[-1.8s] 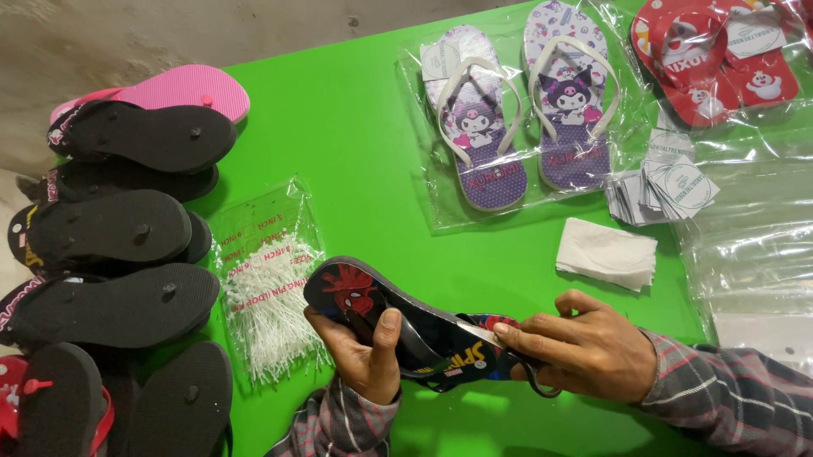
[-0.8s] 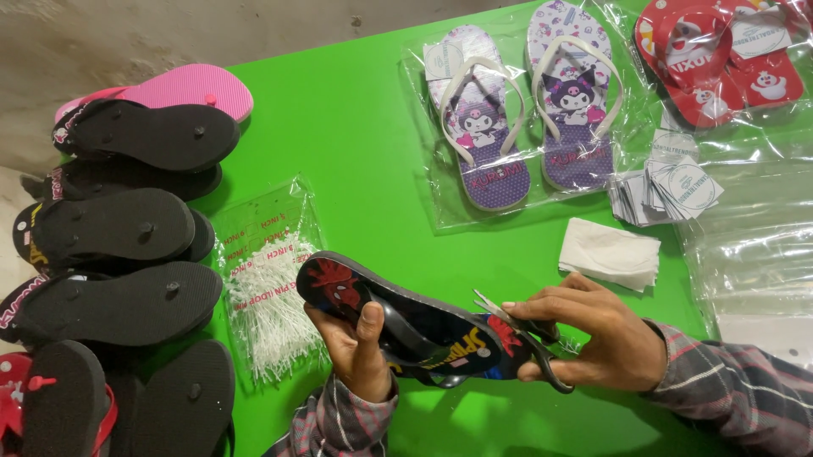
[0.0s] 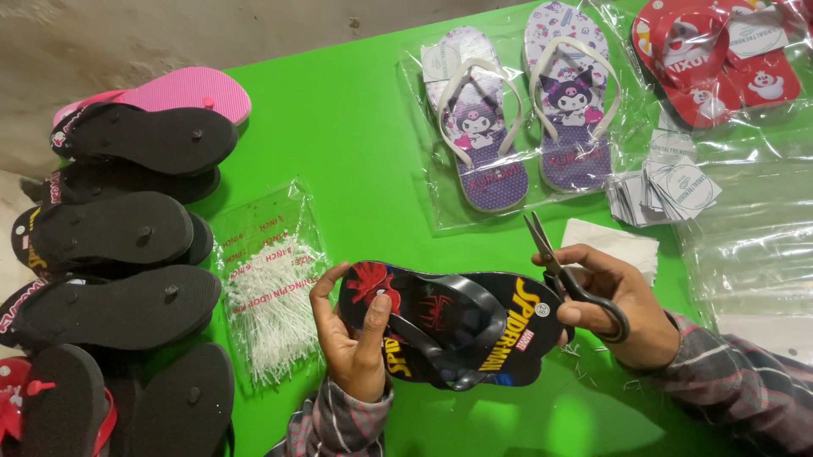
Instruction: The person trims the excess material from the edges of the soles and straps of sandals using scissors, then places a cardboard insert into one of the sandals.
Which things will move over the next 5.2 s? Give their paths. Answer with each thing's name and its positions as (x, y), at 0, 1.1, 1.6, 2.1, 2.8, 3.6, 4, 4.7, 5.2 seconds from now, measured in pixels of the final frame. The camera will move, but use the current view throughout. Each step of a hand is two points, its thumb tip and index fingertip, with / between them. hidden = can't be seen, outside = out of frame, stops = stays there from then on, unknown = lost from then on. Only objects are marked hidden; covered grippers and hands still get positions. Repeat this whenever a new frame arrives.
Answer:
black Spider-Man flip-flop: (451, 317) (450, 309) (413, 316) (413, 303) (415, 299) (399, 262) (385, 219) stops
black Spider-Man flip-flop: (476, 377) (476, 377) (476, 377) (476, 377) (476, 377) (476, 377) (449, 341) (441, 290) (436, 302)
black-handled scissors: (568, 282) (566, 275) (531, 339) (514, 348) (516, 346) (533, 315) (515, 352) (554, 326) (540, 332)
left hand: (383, 298)/(348, 269) (464, 352)/(387, 279) (451, 350)/(448, 327) (437, 345)/(440, 340) (443, 336)/(443, 335) (410, 301)/(394, 280) (397, 292)/(370, 253) (408, 317)/(413, 292) (413, 335)/(366, 267)
right hand: (560, 315)/(541, 264) (554, 300)/(538, 254) (513, 360)/(525, 318) (527, 341)/(502, 322) (527, 337)/(497, 327) (519, 347)/(520, 295) (509, 384)/(501, 326) (532, 321)/(538, 291) (525, 322)/(526, 312)

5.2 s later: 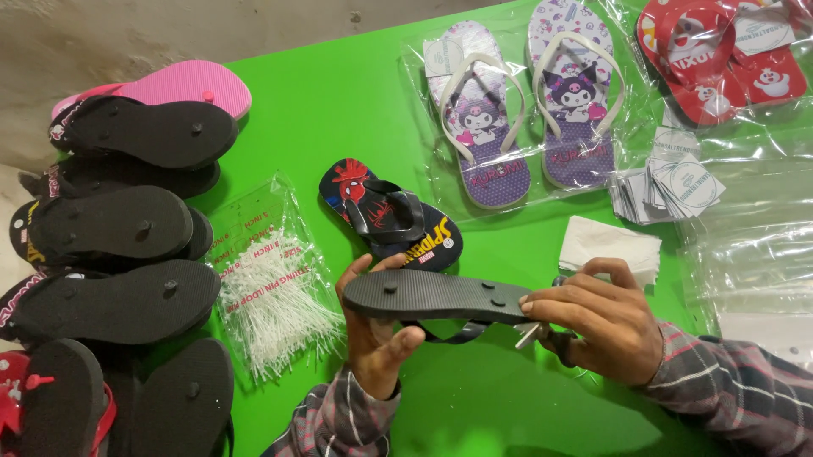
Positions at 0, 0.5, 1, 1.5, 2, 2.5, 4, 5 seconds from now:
black Spider-Man flip-flop: (445, 300) (412, 300) (410, 300) (411, 298) (413, 300) (413, 300) (415, 302) (406, 311)
black-handled scissors: (544, 330) (535, 327) (527, 336) (526, 334) (526, 336) (524, 335) (523, 336) (532, 352)
left hand: (417, 333)/(369, 264) (389, 320)/(340, 263) (391, 313)/(347, 262) (393, 309)/(350, 268) (397, 316)/(353, 270) (396, 312)/(352, 270) (407, 318)/(358, 272) (359, 299)/(343, 260)
right hand: (529, 320)/(530, 310) (521, 347)/(522, 301) (518, 351)/(513, 311) (521, 339)/(513, 308) (520, 352)/(513, 312) (524, 343)/(515, 313) (517, 358)/(506, 308) (516, 374)/(510, 321)

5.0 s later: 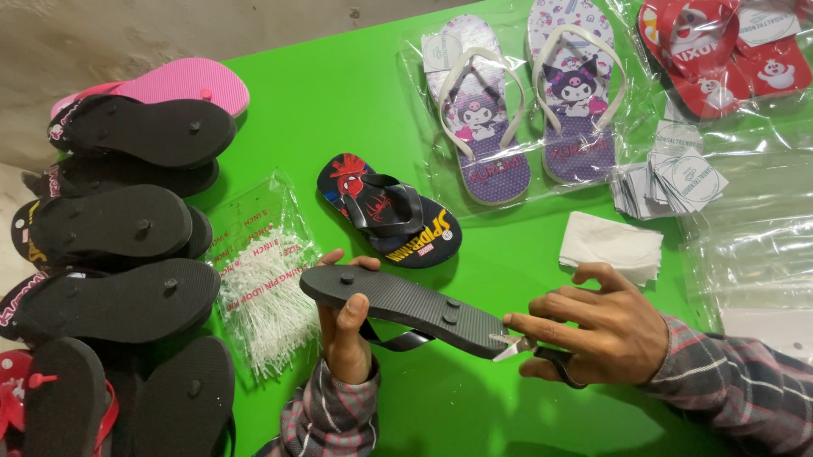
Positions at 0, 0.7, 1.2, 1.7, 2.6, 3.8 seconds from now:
black Spider-Man flip-flop: (406, 308) (408, 309) (435, 303) (435, 293) (436, 310) (445, 288)
black-handled scissors: (533, 349) (531, 352) (556, 330) (571, 306) (569, 316) (574, 305)
left hand: (359, 297)/(343, 258) (365, 296)/(346, 265) (367, 287)/(368, 279) (358, 280)/(364, 264) (360, 279)/(359, 255) (470, 361)/(399, 263)
right hand: (518, 371)/(512, 318) (522, 359)/(516, 324) (532, 354)/(526, 315) (542, 346)/(538, 258) (545, 349)/(526, 302) (545, 338)/(540, 304)

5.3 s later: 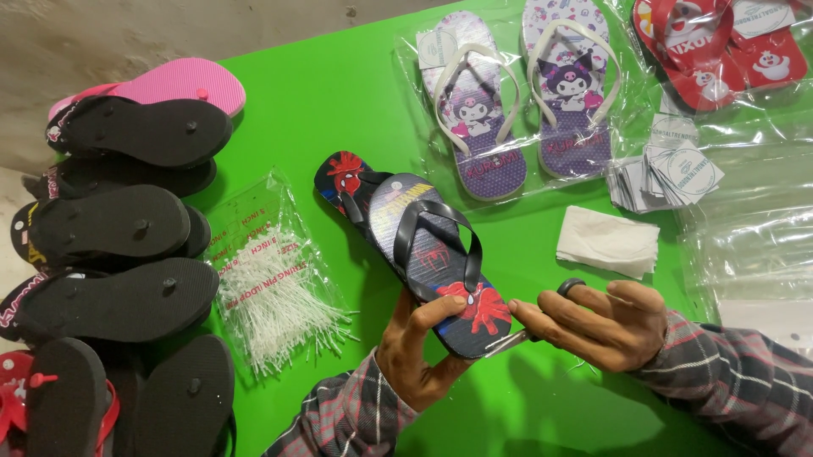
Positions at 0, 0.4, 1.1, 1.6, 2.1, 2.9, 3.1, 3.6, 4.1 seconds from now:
left hand: (473, 349)/(460, 304) (475, 346)/(464, 308) (476, 348)/(467, 309) (484, 344)/(471, 308) (485, 343)/(471, 305) stops

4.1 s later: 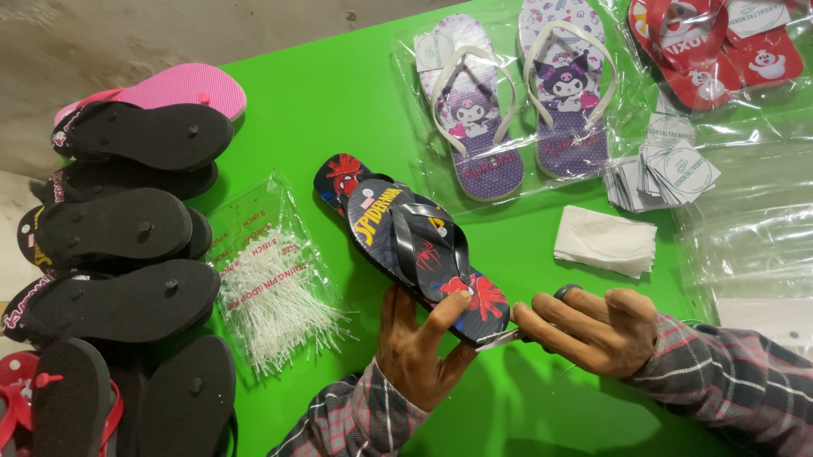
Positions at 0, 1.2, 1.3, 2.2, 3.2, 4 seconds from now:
black Spider-Man flip-flop: (426, 261) (410, 261) (410, 261) (404, 262) (415, 251) (432, 252)
black-handled scissors: (521, 333) (517, 333) (517, 332) (513, 332) (535, 310) (530, 320)
left hand: (482, 335)/(466, 298) (480, 335)/(461, 294) (480, 334)/(461, 293) (480, 323)/(461, 294) (478, 345)/(442, 298) (466, 358)/(441, 299)
right hand: (520, 326)/(522, 305) (521, 334)/(515, 306) (520, 333)/(515, 306) (520, 333)/(512, 306) (500, 329)/(520, 283) (541, 317)/(516, 292)

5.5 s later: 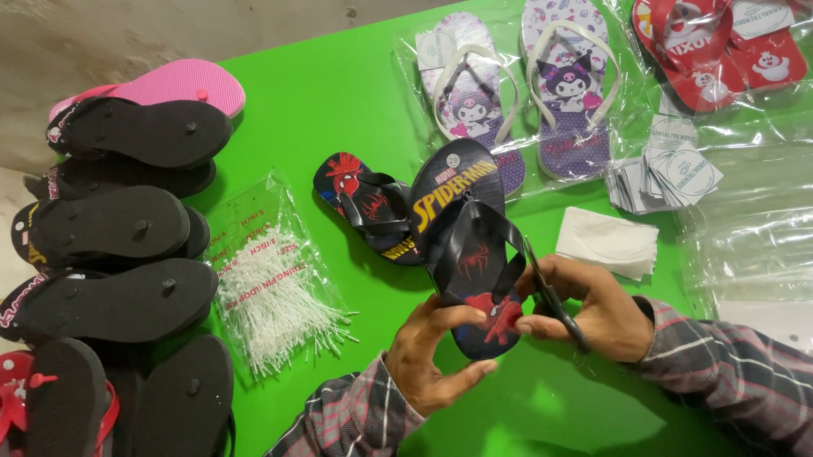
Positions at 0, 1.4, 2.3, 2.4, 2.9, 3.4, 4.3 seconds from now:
black Spider-Man flip-flop: (380, 211) (440, 294) (467, 287) (466, 285) (470, 289) (447, 268) (447, 268)
black Spider-Man flip-flop: (470, 250) (482, 220) (403, 232) (398, 251) (411, 299) (394, 293) (377, 276)
black-handled scissors: (550, 294) (595, 255) (539, 287) (528, 269) (514, 253) (541, 234) (523, 244)
left hand: (493, 363)/(481, 318) (472, 317)/(463, 288) (358, 277)/(344, 246) (344, 275)/(341, 247) (406, 321)/(374, 346) (408, 310)/(370, 275) (370, 269)/(374, 233)
right hand: (518, 329)/(517, 295) (554, 269)/(560, 252) (508, 315)/(518, 275) (496, 299)/(513, 263) (490, 269)/(494, 241) (528, 283)/(532, 222) (570, 280)/(566, 240)

